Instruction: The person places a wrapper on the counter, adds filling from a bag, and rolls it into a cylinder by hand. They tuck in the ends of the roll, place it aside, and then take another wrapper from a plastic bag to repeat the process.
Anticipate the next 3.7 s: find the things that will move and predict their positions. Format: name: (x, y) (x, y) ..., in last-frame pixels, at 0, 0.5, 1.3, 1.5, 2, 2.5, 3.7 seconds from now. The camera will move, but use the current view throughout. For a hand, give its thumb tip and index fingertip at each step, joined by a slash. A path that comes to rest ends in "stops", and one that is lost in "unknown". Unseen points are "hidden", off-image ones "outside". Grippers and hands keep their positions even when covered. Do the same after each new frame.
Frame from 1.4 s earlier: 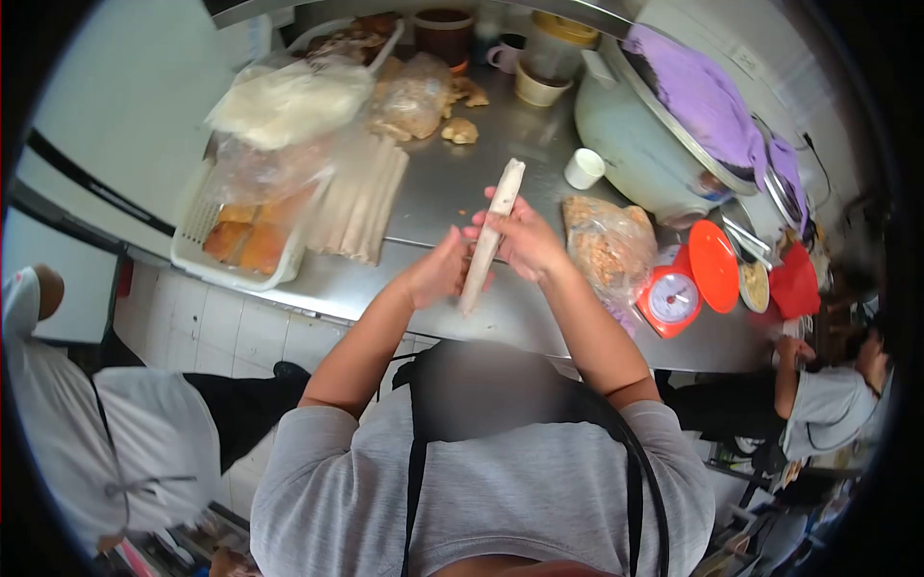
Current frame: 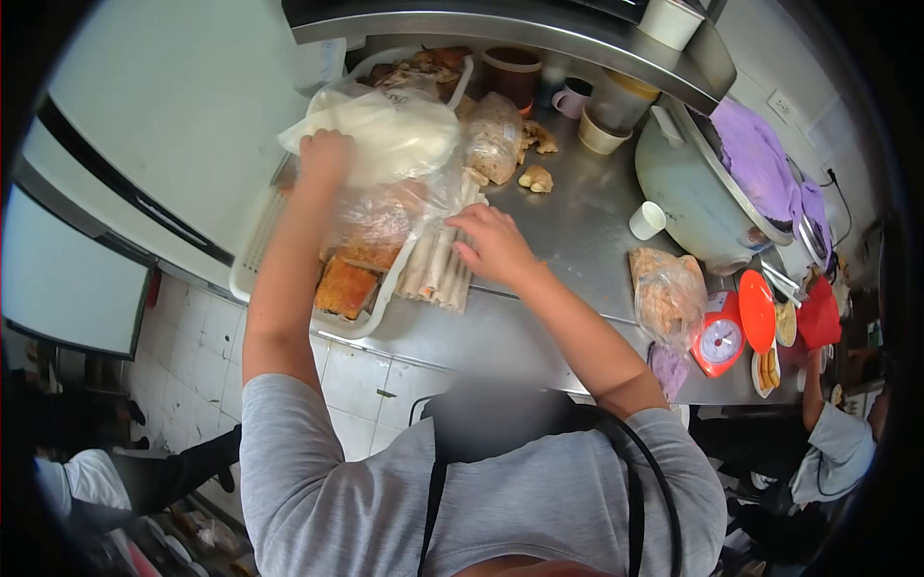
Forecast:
thin round white wrapper: (387, 134) (483, 205) (684, 304) (652, 301) (591, 336) (570, 334) (595, 285)
left hand: (349, 147)/(340, 138) (520, 140)/(492, 146) (684, 253)/(670, 242) (645, 226)/(634, 222) (521, 296)/(527, 294) (501, 317)/(500, 298) (618, 337)/(621, 319)
right hand: (461, 246)/(452, 224) (562, 174)/(572, 123) (683, 287)/(683, 273) (668, 279)/(668, 268) (554, 389)/(557, 379) (612, 337)/(617, 321) (662, 311)/(667, 296)

